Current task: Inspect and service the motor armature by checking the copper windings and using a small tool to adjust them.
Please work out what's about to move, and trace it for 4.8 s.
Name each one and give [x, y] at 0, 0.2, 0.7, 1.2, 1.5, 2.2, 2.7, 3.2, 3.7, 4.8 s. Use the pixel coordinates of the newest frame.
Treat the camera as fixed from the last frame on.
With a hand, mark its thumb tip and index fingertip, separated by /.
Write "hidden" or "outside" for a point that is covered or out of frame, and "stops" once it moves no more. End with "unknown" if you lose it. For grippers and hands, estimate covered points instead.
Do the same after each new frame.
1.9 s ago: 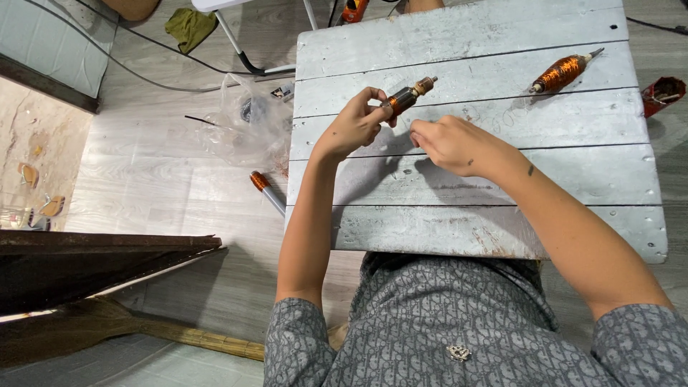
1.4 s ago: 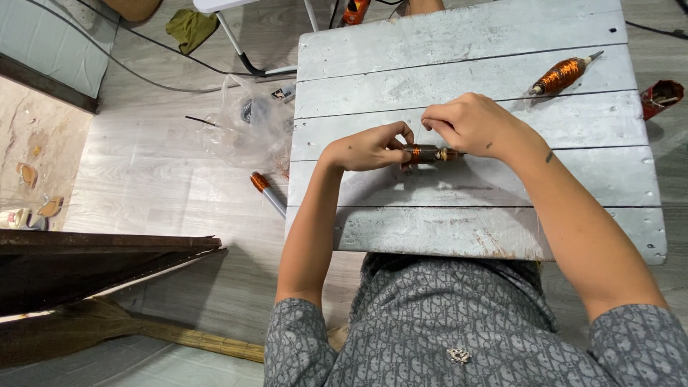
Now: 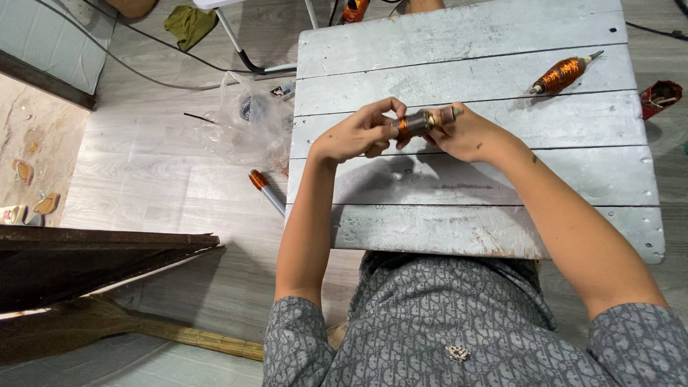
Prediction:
motor armature with dark core and commutator: [416, 125] [418, 162] [397, 84] [415, 156] [417, 150] [407, 102] [394, 92] [377, 75] [367, 69] [340, 49]
left hand: [400, 133]/[408, 121] [401, 162]/[408, 155] [386, 98]/[385, 87] [398, 158]/[404, 150] [404, 153]/[418, 145] [400, 122]/[396, 104] [387, 109]/[384, 92] [369, 99]/[365, 74] [361, 95]/[354, 71] [341, 72]/[328, 49]
right hand: [426, 127]/[428, 137] [432, 111]/[434, 128] [420, 122]/[430, 142] [425, 131]/[433, 140] [420, 127]/[431, 130] [453, 89]/[436, 74] [454, 84]/[443, 81] [440, 100]/[439, 104] [441, 103]/[447, 108] [442, 99]/[472, 130]

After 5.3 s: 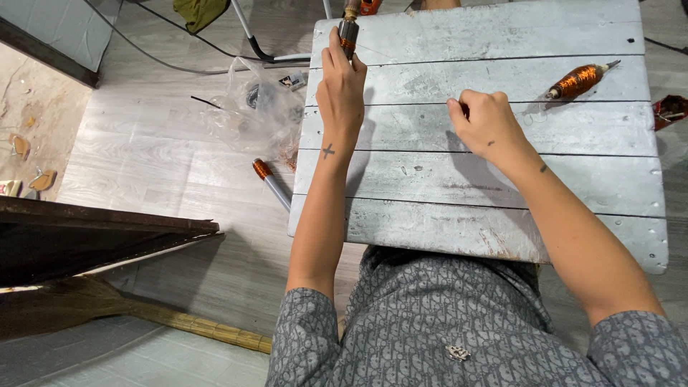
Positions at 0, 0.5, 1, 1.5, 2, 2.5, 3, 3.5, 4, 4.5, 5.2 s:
motor armature with dark core and commutator: [348, 33] [412, 50] [433, 67] [423, 63] [436, 100] [438, 135] [432, 127] [435, 124] [435, 123] [438, 117] [441, 111]
thin copper wire strand: [414, 77] [420, 81] [426, 84] [432, 88] [435, 103] [439, 117] hidden hidden hidden hidden hidden
left hand: [350, 59]/[336, 31] [397, 74]/[400, 44] [428, 92]/[426, 55] [415, 81]/[406, 67] [418, 110]/[420, 97] [426, 142]/[426, 131] [423, 130]/[419, 127] [424, 128]/[416, 127] [425, 127]/[416, 123] [423, 125]/[425, 116] [426, 124]/[418, 114]
right hand: [450, 101]/[469, 118] [435, 97]/[466, 38] [447, 93]/[441, 101] [446, 100]/[442, 114] [442, 104]/[443, 118] [448, 106]/[450, 111] [435, 137]/[439, 141] [434, 138]/[441, 143] [443, 133]/[439, 144] [442, 128]/[440, 137] [453, 121]/[448, 135]

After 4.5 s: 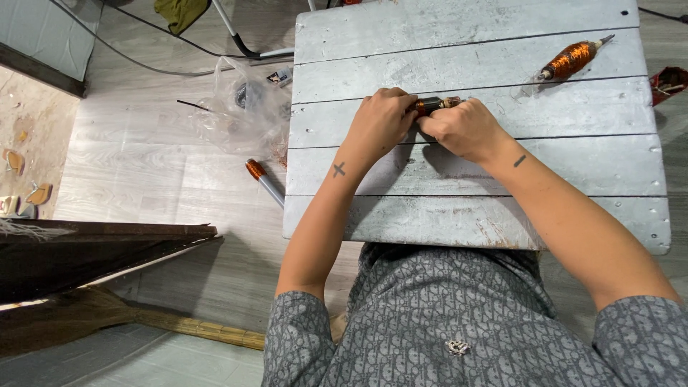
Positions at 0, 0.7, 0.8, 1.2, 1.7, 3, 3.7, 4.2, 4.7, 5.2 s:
motor armature with dark core and commutator: [427, 105] [430, 99] [429, 99] [416, 78] [404, 68] [412, 79] [428, 114] [419, 98] [413, 94] [426, 126]
left hand: [412, 115]/[414, 105] [416, 114]/[407, 104] [415, 115]/[407, 106] [410, 99]/[397, 87] [400, 85]/[402, 73] [409, 96]/[396, 83] [418, 125]/[425, 110] [412, 113]/[404, 103] [406, 104]/[415, 92] [416, 136]/[410, 126]
right hand: [431, 117]/[431, 126] [443, 109]/[439, 124] [438, 116]/[442, 129] [421, 118]/[437, 133] [433, 107]/[426, 116] [436, 106]/[438, 116] [468, 80]/[460, 86] [430, 111]/[430, 114] [445, 99]/[431, 99] [442, 106]/[453, 112]

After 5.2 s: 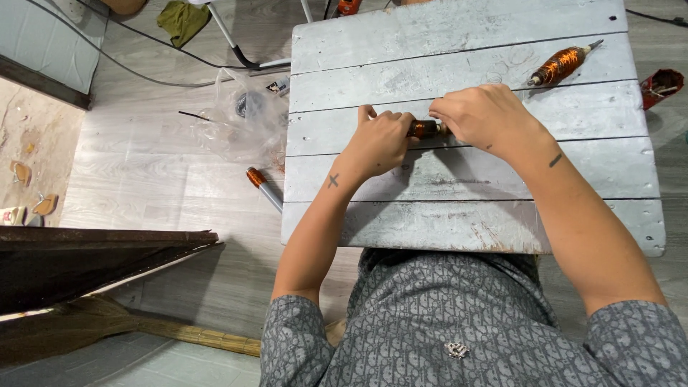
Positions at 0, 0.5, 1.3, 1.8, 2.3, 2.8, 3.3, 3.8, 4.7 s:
motor armature with dark core and commutator: [423, 129] [394, 77] [420, 117] [428, 148] [411, 100] [391, 65] [346, 43] [313, 40] [380, 62]
thin copper wire strand: hidden hidden hidden hidden hidden [439, 132] [399, 101] [379, 91] [384, 134]
left hand: [412, 140]/[407, 130] [391, 91]/[385, 86] [417, 124]/[417, 128] [428, 155]/[421, 151] [410, 111]/[402, 120] [388, 74]/[394, 86] [341, 55]/[359, 60] [313, 49]/[332, 52] [380, 70]/[384, 88]
right hand: [437, 109]/[448, 115] [425, 111]/[429, 121] [441, 109]/[451, 122] [440, 105]/[443, 117] [421, 120]/[440, 133] [441, 102]/[426, 88] [432, 104]/[425, 117] [441, 94]/[452, 113] [422, 124]/[417, 116]

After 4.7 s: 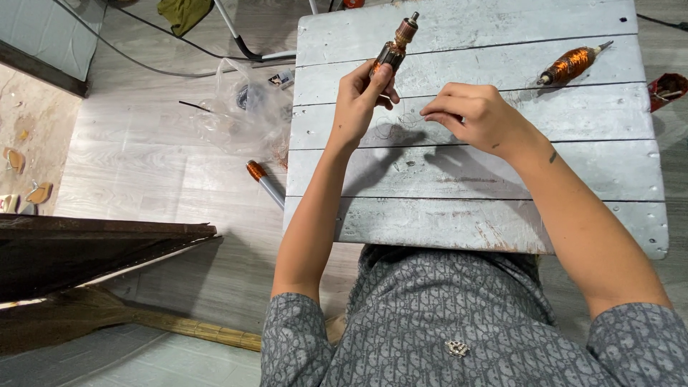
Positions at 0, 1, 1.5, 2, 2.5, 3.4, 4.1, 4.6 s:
motor armature with dark core and commutator: [389, 58] [422, 95] [332, 44] [320, 38] [377, 52] [370, 52] [405, 85] [297, 59]
thin copper wire strand: [389, 131] [439, 151] [466, 76] [437, 78] [442, 132] [421, 145] [455, 140] [485, 101]
left hand: [388, 66]/[391, 85] [423, 110]/[428, 91] [331, 61]/[348, 49] [319, 51]/[338, 45] [373, 65]/[383, 79] [368, 63]/[382, 73] [401, 98]/[415, 90] [289, 71]/[315, 61]
right hand: [428, 122]/[423, 114] [429, 94]/[438, 109] [479, 60]/[506, 84] [463, 72]/[492, 97] [441, 94]/[474, 103] [443, 92]/[440, 101] [435, 93]/[434, 116] [511, 32]/[501, 39]

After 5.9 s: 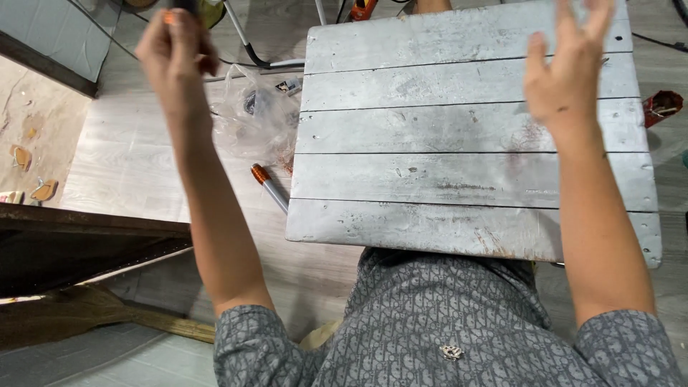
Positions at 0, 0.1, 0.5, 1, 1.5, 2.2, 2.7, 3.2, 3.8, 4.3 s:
motor armature with dark core and commutator: [183, 10] [265, 10] [405, 33] [429, 152] [424, 139] [404, 93] [409, 114] [394, 118] [399, 86] [412, 131]
thin copper wire strand: [529, 138] [531, 135] [544, 121] [543, 74] [543, 32] [511, 129] [516, 128] [522, 124] [509, 126] [529, 130]
left hand: [181, 11]/[202, 36] [268, 19]/[275, 39] [407, 44]/[395, 59] [426, 160]/[412, 154] [426, 149]/[397, 145] [397, 111]/[397, 97] [403, 130]/[399, 111] [381, 132]/[389, 116] [395, 102]/[390, 85] [408, 142]/[408, 124]
right hand: [540, 34]/[551, 9] [457, 68]/[458, 27] [410, 78]/[407, 91] [442, 107]/[440, 117] [434, 87]/[461, 99] [423, 120]/[419, 135] [419, 123]/[426, 138] [412, 122]/[417, 130] [420, 125]/[422, 138] [429, 121]/[434, 131]

